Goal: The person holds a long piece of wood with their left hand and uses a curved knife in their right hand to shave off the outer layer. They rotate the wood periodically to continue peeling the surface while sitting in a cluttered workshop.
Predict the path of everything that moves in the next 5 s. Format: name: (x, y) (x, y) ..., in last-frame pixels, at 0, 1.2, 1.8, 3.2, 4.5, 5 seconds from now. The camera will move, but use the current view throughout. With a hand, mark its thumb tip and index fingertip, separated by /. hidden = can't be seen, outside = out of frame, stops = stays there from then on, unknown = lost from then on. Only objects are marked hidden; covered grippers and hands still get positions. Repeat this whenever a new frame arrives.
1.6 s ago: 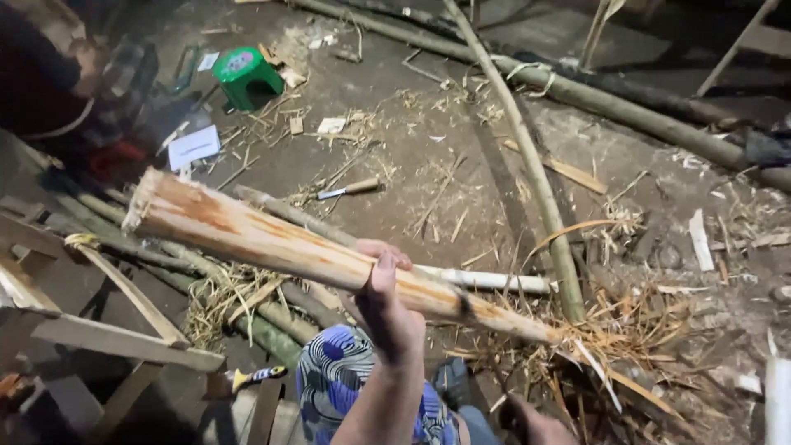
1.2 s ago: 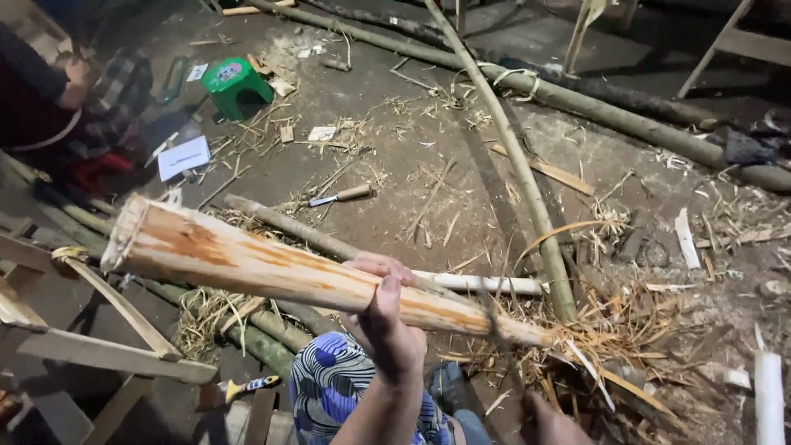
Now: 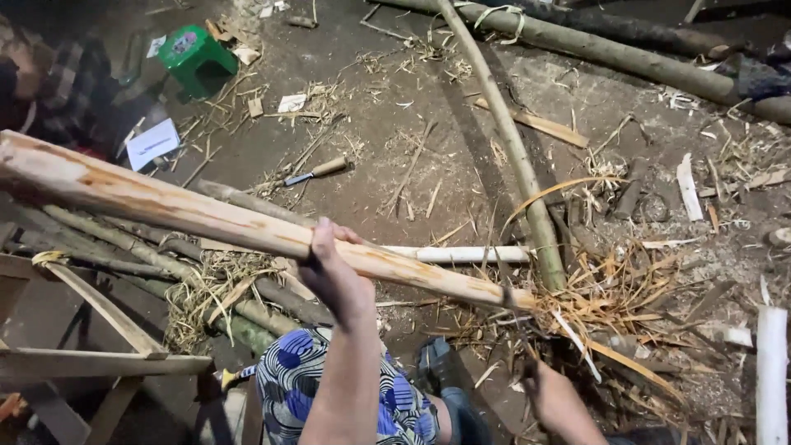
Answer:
curved dark knife: (515, 319) (496, 323) (473, 323) (529, 324) (470, 320) (475, 325)
left hand: (320, 229)/(321, 237) (317, 228)/(311, 228) (311, 237)/(315, 231) (283, 251)/(314, 238) (272, 280)/(323, 242) (264, 257)/(308, 241)
right hand: (524, 382)/(520, 385) (519, 384)/(519, 376) (503, 393)/(508, 368) (529, 372)/(529, 370) (501, 390)/(499, 379) (504, 390)/(506, 391)

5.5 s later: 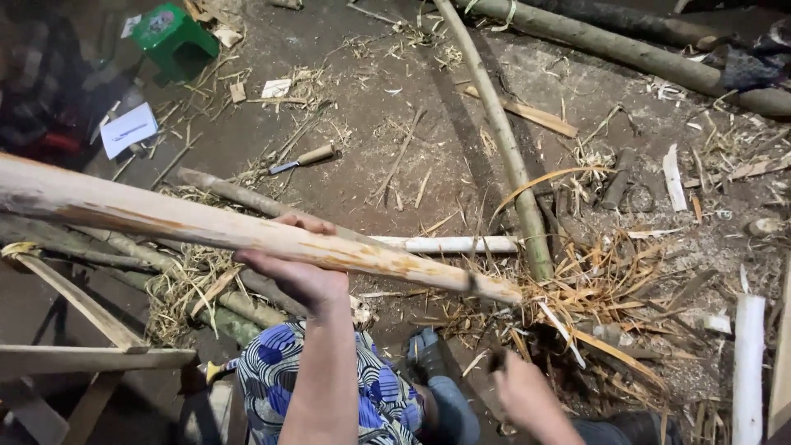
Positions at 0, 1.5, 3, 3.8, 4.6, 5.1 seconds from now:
long peeled wooden pole: (262, 239) (267, 241) (276, 241) (244, 232) (250, 222) (257, 228)
curved dark knife: (482, 309) (499, 311) (475, 307) (475, 305) (496, 304) (507, 309)
left hand: (239, 258)/(291, 224) (233, 239)/(278, 227) (246, 227)/(282, 225) (250, 225)/(273, 231) (228, 243)/(272, 215) (230, 243)/(275, 219)
right hand: (503, 373)/(503, 358) (506, 370)/(506, 379) (495, 373)/(495, 363) (501, 369)/(506, 360) (504, 368)/(509, 359) (509, 370)/(511, 367)

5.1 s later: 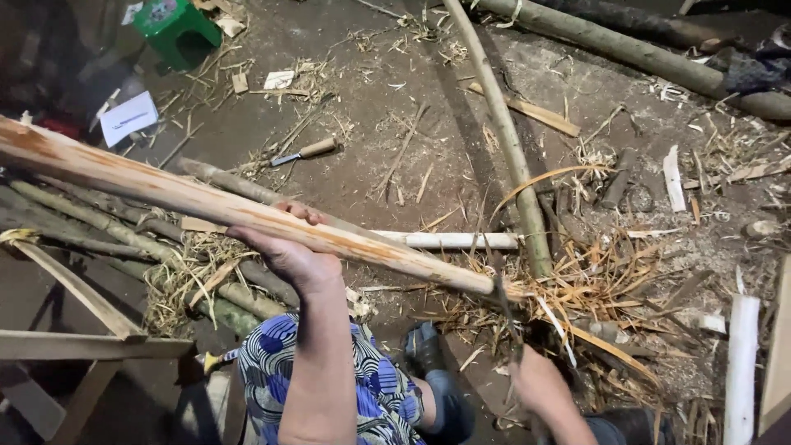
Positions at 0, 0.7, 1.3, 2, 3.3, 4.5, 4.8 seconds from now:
long peeled wooden pole: (262, 221) (268, 229) (267, 225) (266, 227) (266, 228) (245, 221) (247, 223)
curved dark knife: (507, 309) (471, 305) (486, 303) (485, 304) (458, 307) (504, 313) (470, 305)
left hand: (235, 235)/(280, 213) (282, 206)/(267, 218) (282, 207)/(267, 216) (281, 204)/(265, 215) (281, 207)/(267, 221) (255, 217)/(294, 222) (255, 220)/(295, 222)
right hand: (508, 369)/(509, 366) (490, 371)/(498, 359) (494, 364)/(498, 372) (499, 365)/(503, 359) (485, 373)/(490, 365) (505, 371)/(503, 378) (490, 370)/(490, 373)

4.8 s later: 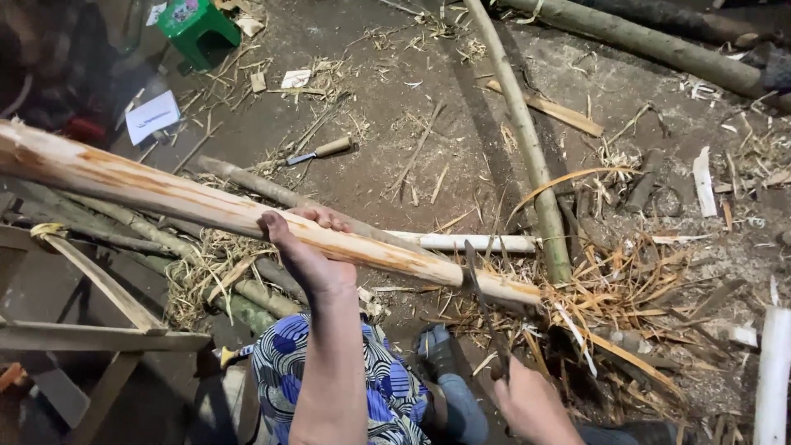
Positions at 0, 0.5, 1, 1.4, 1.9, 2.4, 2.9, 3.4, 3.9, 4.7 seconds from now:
long peeled wooden pole: (260, 221) (268, 221) (285, 227) (282, 221) (268, 219) (271, 216) (278, 224) (281, 220) (277, 220) (273, 222)
curved dark knife: (483, 307) (488, 311) (516, 314) (467, 306) (465, 305) (480, 312) (503, 316) (499, 312) (511, 316) (469, 313)
left hand: (268, 218)/(308, 220) (271, 212)/(309, 218) (268, 210)/(304, 216) (279, 216)/(316, 219) (288, 222)/(324, 224) (292, 226)/(330, 225) (290, 240)/(328, 223) (267, 217)/(305, 212) (269, 216)/(305, 214) (292, 225)/(315, 218)
right hand: (502, 374)/(503, 376) (506, 376)/(508, 365) (518, 371)/(514, 373) (499, 380)/(499, 368) (502, 385)/(497, 370) (520, 384)/(515, 358) (521, 372)/(516, 373) (519, 378)/(522, 369) (518, 375)/(519, 376) (498, 383)/(501, 379)

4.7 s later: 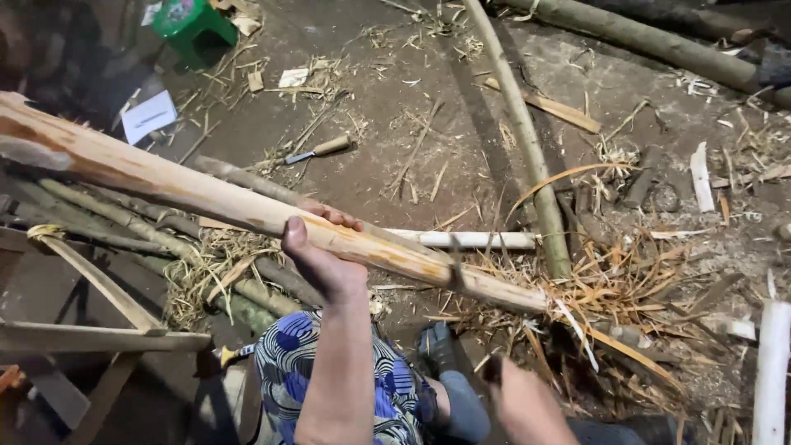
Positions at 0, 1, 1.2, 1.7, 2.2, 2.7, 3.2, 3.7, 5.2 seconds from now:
long peeled wooden pole: (274, 219) (284, 227) (288, 230) (273, 220) (261, 220) (256, 218) (276, 223) (266, 226) (275, 228)
curved dark knife: (470, 309) (517, 311) (492, 306) (489, 302) (505, 309) (545, 323) (537, 322) (505, 310) (551, 327)
left hand: (294, 222)/(317, 215) (287, 228)/(314, 216) (284, 231)/(315, 218) (262, 237)/(318, 215) (250, 237)/(308, 216) (245, 240)/(302, 214) (244, 243)/(303, 207) (272, 242)/(312, 223) (303, 222)/(319, 226)
right hand: (499, 377)/(502, 373) (527, 366)/(519, 370) (512, 376)/(512, 360) (509, 377)/(509, 358) (514, 374)/(515, 364) (528, 362)/(529, 356) (535, 367)/(526, 365) (509, 368)/(506, 358) (540, 369)/(537, 363)

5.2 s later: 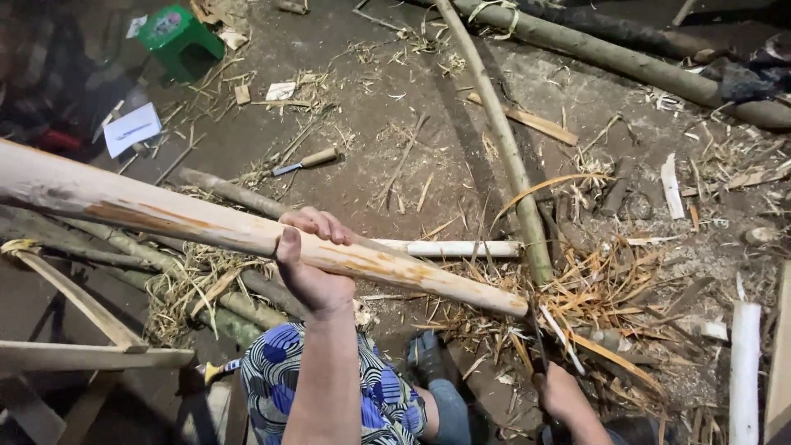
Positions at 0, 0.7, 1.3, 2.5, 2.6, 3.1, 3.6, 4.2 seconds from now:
long peeled wooden pole: (266, 237) (283, 242) (274, 246) (251, 242) (245, 243) (245, 241) (276, 247) (264, 250)
curved dark knife: (538, 331) (498, 320) (531, 329) (515, 313) (527, 324) (505, 317) (493, 314) (523, 328)
left hand: (294, 231)/(309, 235) (284, 232)/(307, 232) (281, 239)/(302, 235) (277, 227)/(294, 234) (277, 227)/(293, 234) (274, 233)/(290, 239) (265, 235)/(287, 229) (259, 235)/(277, 229)
right hand: (528, 373)/(525, 368) (509, 382)/(509, 387) (528, 369)/(526, 378) (518, 369)/(516, 366) (524, 364)/(520, 352) (514, 376)/(509, 368) (508, 369)/(509, 376) (525, 369)/(524, 375)

